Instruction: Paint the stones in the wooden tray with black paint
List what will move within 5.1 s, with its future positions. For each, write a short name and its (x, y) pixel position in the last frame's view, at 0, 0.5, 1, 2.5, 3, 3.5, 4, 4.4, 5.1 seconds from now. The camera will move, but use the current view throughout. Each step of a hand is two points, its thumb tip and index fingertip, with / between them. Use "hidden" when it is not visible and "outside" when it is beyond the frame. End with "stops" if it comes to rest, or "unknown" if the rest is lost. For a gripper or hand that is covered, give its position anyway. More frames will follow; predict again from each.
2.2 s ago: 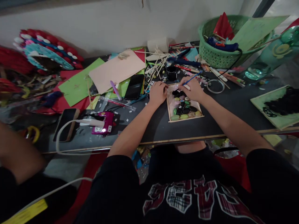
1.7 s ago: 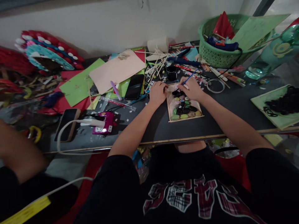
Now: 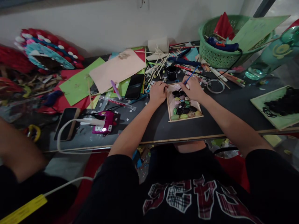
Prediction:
blue-handled paintbrush: (189, 78) (192, 78) (189, 82) (190, 84) (195, 82) (190, 82) (197, 76) (204, 74) (198, 83)
left hand: (166, 88)/(168, 89) (166, 88)/(168, 89) (166, 88)/(169, 89) (166, 88)/(168, 88) (166, 88)/(168, 88) (165, 87)/(168, 88) (167, 90)/(165, 92) (166, 92)/(165, 92) (166, 99)/(167, 99)
right hand: (177, 84)/(181, 87) (178, 84)/(182, 87) (181, 81)/(186, 84) (183, 81)/(188, 85) (181, 84)/(187, 88) (188, 76)/(189, 81) (194, 72)/(195, 77) (196, 69)/(196, 76) (194, 75)/(190, 79)

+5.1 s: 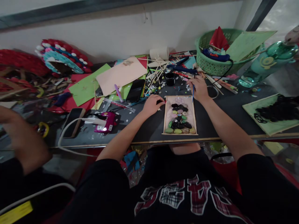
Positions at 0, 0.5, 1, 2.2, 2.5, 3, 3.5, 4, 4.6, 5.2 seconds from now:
blue-handled paintbrush: (193, 89) (197, 84) (197, 84) (184, 92) (176, 97) (181, 95) (201, 89) (213, 86) (212, 89) (211, 91)
wooden tray of stones: (180, 115) (180, 115) (180, 115) (182, 116) (182, 117) (178, 117) (174, 112) (175, 112) (176, 108) (175, 109)
left hand: (164, 103)/(164, 103) (162, 100)/(163, 99) (161, 98)/(161, 98) (171, 138)/(167, 136) (170, 135)/(168, 135) (154, 122)/(157, 125) (149, 106)/(150, 99) (160, 131)/(157, 99) (158, 110)/(159, 99) (153, 91)/(154, 90)
right hand: (189, 82)/(187, 85) (190, 80)/(189, 81) (191, 80)/(190, 82) (177, 94)/(178, 92) (177, 96)/(172, 95) (186, 96)/(181, 92) (186, 88)/(190, 88) (198, 84)/(208, 85) (200, 85)/(208, 87) (205, 86)/(209, 86)

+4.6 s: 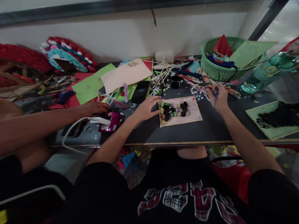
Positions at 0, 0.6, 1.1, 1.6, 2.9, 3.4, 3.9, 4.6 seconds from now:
blue-handled paintbrush: (217, 93) (215, 95) (236, 88) (264, 80) (218, 95) (219, 94) (218, 94) (214, 90)
crumpled stained tissue: (133, 63) (133, 63) (133, 63) (133, 63) (133, 63) (133, 63) (134, 65) (184, 63)
left hand: (163, 112)/(163, 101) (158, 93)/(158, 93) (145, 83)/(146, 82) (146, 82)/(146, 81) (155, 60)/(154, 58) (150, 68)/(144, 67) (139, 63)/(135, 68) (184, 65)/(179, 66)

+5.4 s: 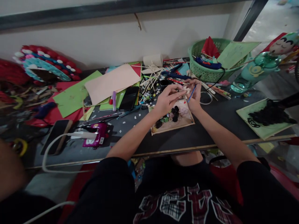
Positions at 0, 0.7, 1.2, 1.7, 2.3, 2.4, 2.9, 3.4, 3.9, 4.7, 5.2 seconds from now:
blue-handled paintbrush: (193, 92) (188, 94) (186, 96) (186, 103) (180, 107) (180, 107) (182, 101) (181, 104) (183, 103) (181, 110) (181, 111)
crumpled stained tissue: (186, 91) (181, 98) (176, 97) (170, 89) (174, 91) (174, 91) (171, 94) (172, 94) (174, 92) (160, 92) (148, 83)
left hand: (179, 96)/(186, 92) (176, 107)/(179, 104) (171, 104)/(178, 100) (166, 93)/(167, 87) (169, 96)/(174, 88) (168, 96)/(174, 89) (167, 99)/(171, 93) (168, 96)/(171, 91) (167, 96)/(172, 89) (157, 90)/(162, 88) (150, 89)/(151, 78)
right hand: (185, 94)/(190, 84) (181, 100)/(182, 89) (176, 102)/(182, 90) (176, 100)/(182, 98) (172, 108)/(177, 102) (171, 108)/(177, 102) (172, 105)/(177, 99) (175, 106)/(179, 100) (174, 105)/(179, 99) (173, 106)/(178, 104) (174, 106)/(178, 107)

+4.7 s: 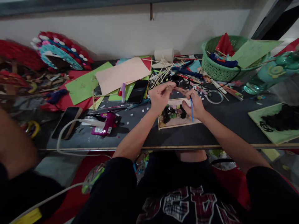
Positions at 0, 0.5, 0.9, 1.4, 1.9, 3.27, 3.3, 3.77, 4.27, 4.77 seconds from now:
blue-handled paintbrush: (192, 107) (191, 108) (206, 90) (206, 90) (205, 91) (205, 99) (205, 99) (201, 98) (200, 100) (198, 101)
crumpled stained tissue: (172, 86) (160, 76) (165, 86) (162, 86) (161, 89) (190, 95) (190, 95) (191, 99) (184, 99) (184, 94)
left hand: (170, 84)/(173, 83) (161, 83)/(163, 73) (166, 86)/(167, 81) (158, 88)/(163, 84) (159, 92)/(162, 91) (189, 100)/(188, 95) (188, 100)/(189, 96) (182, 102)/(188, 98) (180, 99)/(183, 99) (177, 98)/(187, 94)
right hand: (183, 102)/(189, 100) (183, 103)/(188, 103) (215, 76)/(197, 87) (198, 83)/(196, 86) (196, 91)/(197, 94) (204, 84)/(185, 86) (205, 83)/(186, 86) (204, 83)/(184, 89) unknown

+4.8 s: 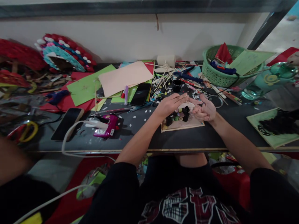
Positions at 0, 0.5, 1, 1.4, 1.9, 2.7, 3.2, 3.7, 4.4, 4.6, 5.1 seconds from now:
blue-handled paintbrush: (200, 105) (199, 104) (200, 101) (200, 98) (204, 101) (203, 103) (203, 103) (202, 105) (203, 106) (203, 104) (203, 106)
crumpled stained tissue: (186, 98) (183, 99) (181, 97) (155, 92) (157, 96) hidden hidden hidden hidden hidden hidden
left hand: (180, 102)/(189, 98) (184, 104)/(184, 100) (177, 97)/(176, 100) (160, 87)/(159, 93) (160, 92)/(160, 97) (164, 101)/(165, 101) (165, 102)/(164, 103) (165, 102)/(165, 101) (164, 100)/(165, 100) (161, 101)/(164, 101) (159, 98)/(163, 100)
right hand: (200, 93)/(193, 110) (200, 94)/(204, 113) unknown

